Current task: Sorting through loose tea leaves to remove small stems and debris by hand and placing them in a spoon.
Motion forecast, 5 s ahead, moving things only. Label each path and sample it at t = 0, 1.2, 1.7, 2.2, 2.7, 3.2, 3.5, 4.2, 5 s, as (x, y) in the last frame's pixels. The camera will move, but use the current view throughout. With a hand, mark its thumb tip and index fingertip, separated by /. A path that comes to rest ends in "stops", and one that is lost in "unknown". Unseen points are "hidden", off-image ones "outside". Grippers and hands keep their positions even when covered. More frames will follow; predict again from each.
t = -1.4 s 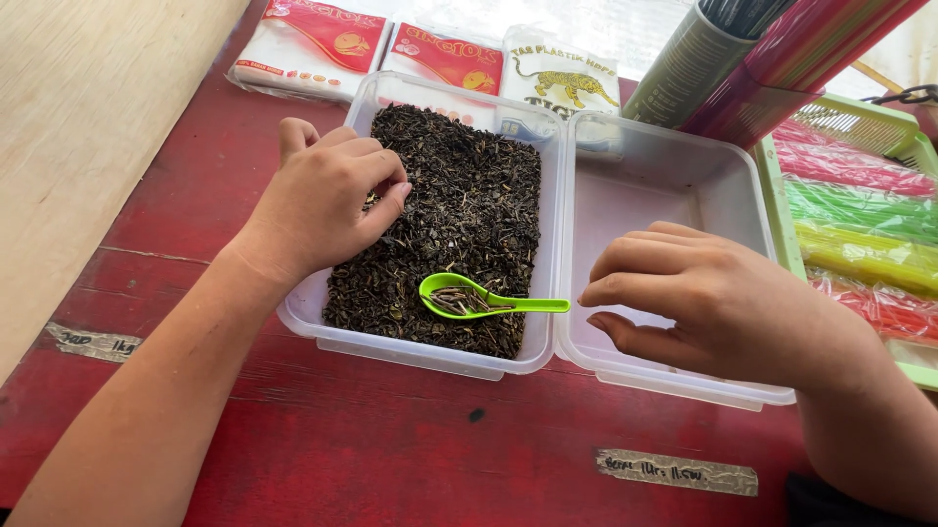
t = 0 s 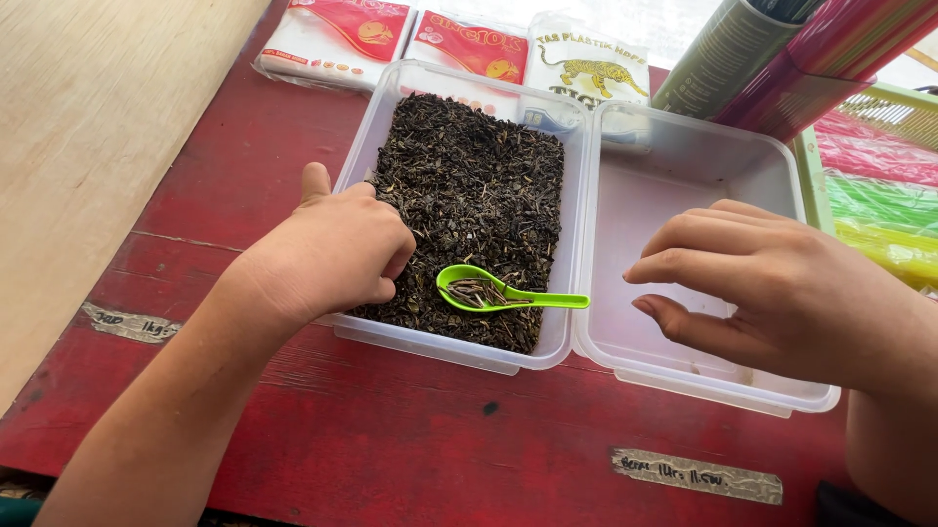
thin dark tea stem: hidden hidden hidden hidden (557, 356) (588, 308) (594, 302) hidden hidden
left hand: (369, 284)/(372, 293) (388, 264)/(386, 271) (380, 243)/(396, 244) (510, 287)/(492, 279) (571, 356)/(530, 334) (536, 265)/(494, 259) (499, 239)/(471, 238) (495, 264)/(476, 268) (484, 249)/(478, 267)
right hand: (645, 313)/(635, 289) (644, 315)/(637, 292) (642, 316)/(632, 292) (599, 339)/(572, 306) (579, 355)/(561, 343) (598, 312)/(628, 318) (596, 310)/(626, 314) (599, 307)/(616, 307) (657, 320)/(668, 311)

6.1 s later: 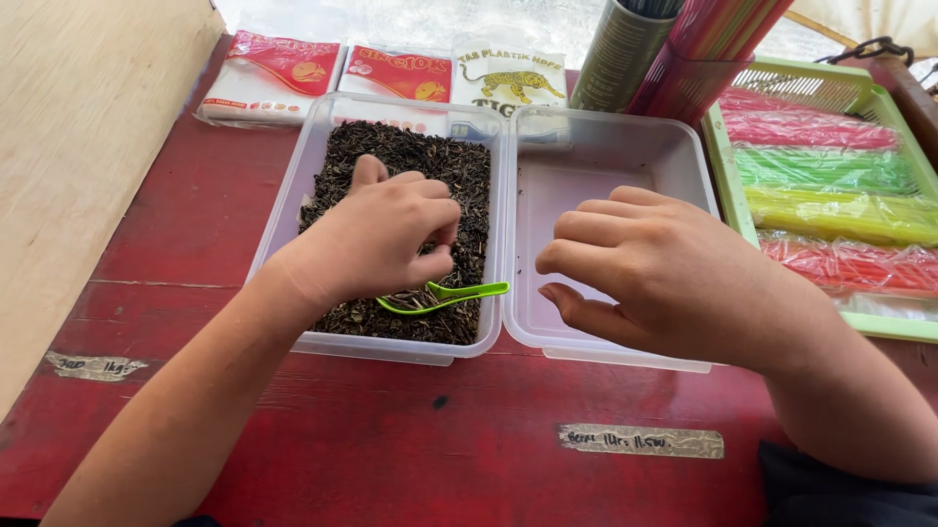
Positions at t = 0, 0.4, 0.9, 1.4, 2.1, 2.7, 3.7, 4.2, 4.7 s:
thin dark tea stem: hidden (511, 249) (508, 285) (510, 286) hidden hidden hidden hidden hidden
left hand: (445, 252)/(430, 253) (503, 247)/(494, 251) (459, 228)/(426, 235) (433, 235)/(412, 241) (394, 247)/(408, 258) (399, 247)/(405, 259) (380, 201)/(377, 209) (417, 201)/(424, 197) (410, 195)/(412, 209)
right hand: (541, 297)/(556, 281) (523, 263)/(516, 246) (513, 284)/(538, 283) (513, 289)/(531, 287) (512, 290)/(530, 284) (511, 289)/(534, 284) (528, 272)/(543, 266) (535, 270)/(551, 264) (537, 272)/(549, 264)

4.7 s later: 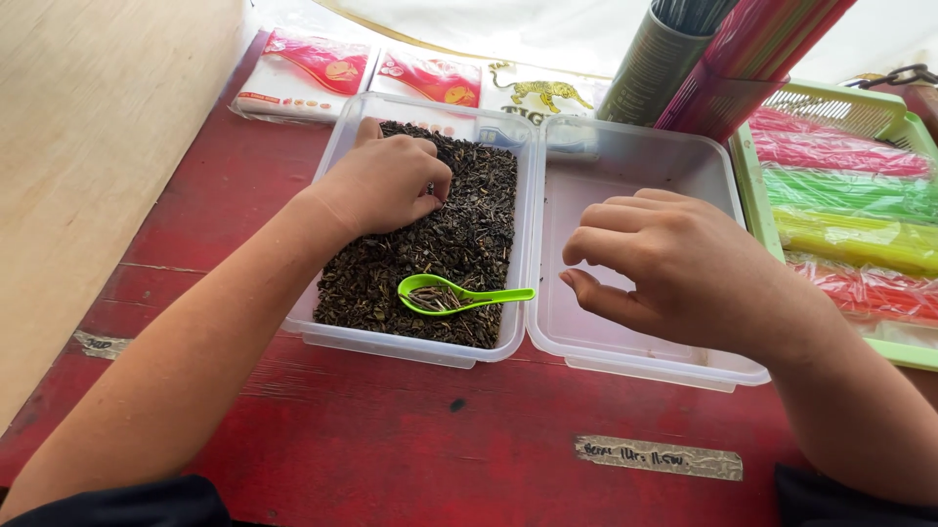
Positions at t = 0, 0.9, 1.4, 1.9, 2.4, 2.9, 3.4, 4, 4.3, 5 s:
thin brown tea stem: hidden hidden hidden hidden hidden hidden (509, 232) (539, 264) (538, 262) (536, 288)
left hand: (436, 195)/(436, 209) (431, 202)/(455, 197) (424, 200)/(438, 206) (427, 199)/(427, 206) (443, 194)/(448, 203) (433, 185)/(441, 193) (491, 234)/(496, 232) (517, 263)/(524, 268) (520, 268)/(515, 268) (501, 274)/(509, 286)
right hand: (566, 278)/(578, 271) (563, 282)/(578, 273) (563, 284)/(578, 275) (561, 284)/(576, 275) (557, 283)/(570, 275) (556, 285)/(568, 277) (548, 270)/(544, 251) (549, 261)/(551, 261) (549, 262)/(546, 257) (553, 294)/(560, 294)

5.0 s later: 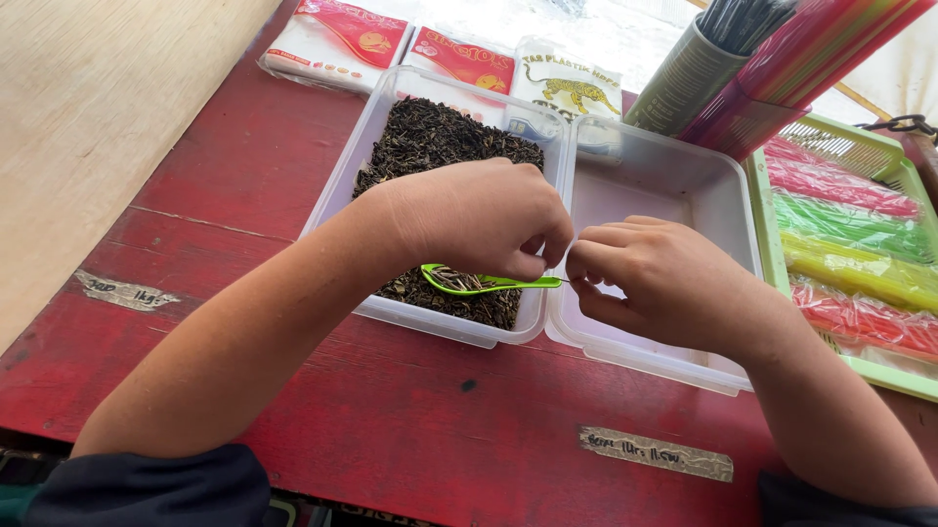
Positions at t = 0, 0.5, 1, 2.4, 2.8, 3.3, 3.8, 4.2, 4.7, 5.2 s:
left hand: (536, 261)/(540, 275) (527, 264)/(529, 276) (518, 241)/(496, 249) (372, 136)/(377, 131) (394, 146)/(400, 158) (402, 161)/(396, 164) (439, 149)/(436, 158) (438, 132)/(441, 131) (487, 194)/(493, 194) (473, 180)/(462, 170)
right hand: (581, 287)/(589, 287) (578, 283)/(583, 281) (576, 278)/(586, 278) (447, 428)/(469, 425) (463, 436)/(480, 430) (460, 434)/(479, 430) (457, 437)/(470, 434) (458, 436)/(472, 433) (461, 431)/(461, 431) (457, 436)/(457, 436)

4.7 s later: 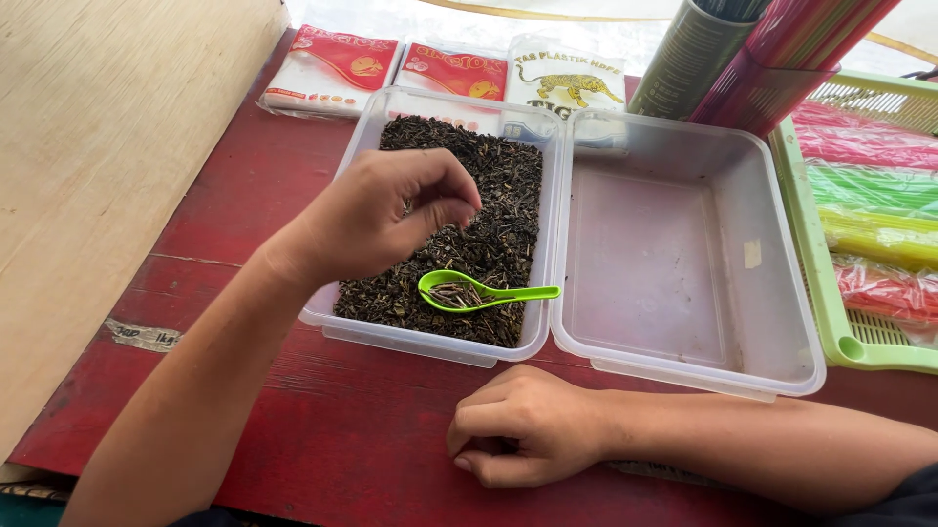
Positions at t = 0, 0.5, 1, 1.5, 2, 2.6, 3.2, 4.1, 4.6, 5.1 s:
left hand: (465, 210)/(470, 210) (450, 198)/(436, 189) (406, 167)/(409, 158) (403, 167)/(407, 162) (471, 194)/(475, 187) (507, 214)/(513, 210) (477, 191)/(472, 194) (472, 166)/(484, 166) (487, 168)/(483, 166) (478, 167)/(479, 152)

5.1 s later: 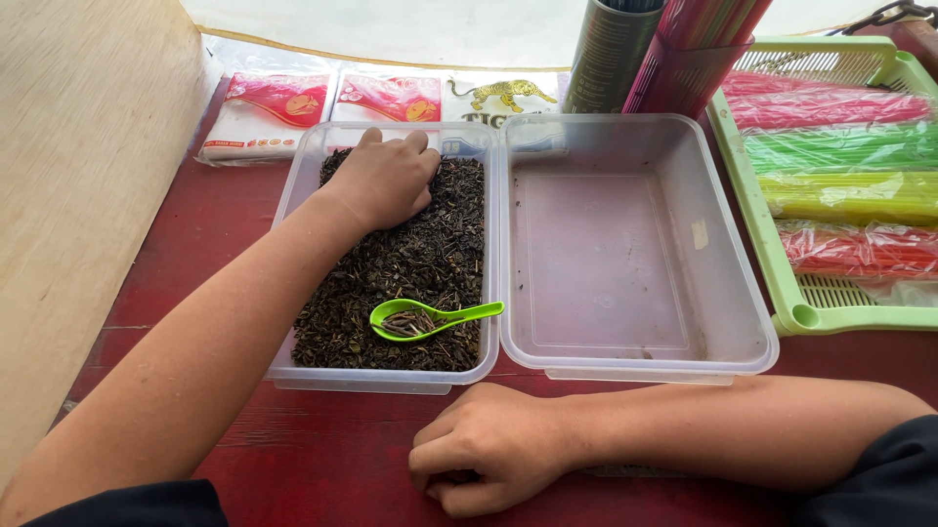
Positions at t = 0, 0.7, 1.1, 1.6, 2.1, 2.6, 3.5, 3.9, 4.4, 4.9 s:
left hand: (423, 187)/(422, 172) (406, 191)/(411, 193) (448, 209)/(463, 209) (436, 224)/(455, 239) (456, 234)/(471, 234) (485, 282)/(491, 266) (508, 311)/(500, 312) (516, 314)/(505, 313) (517, 314)/(507, 313) (479, 262)/(462, 262)

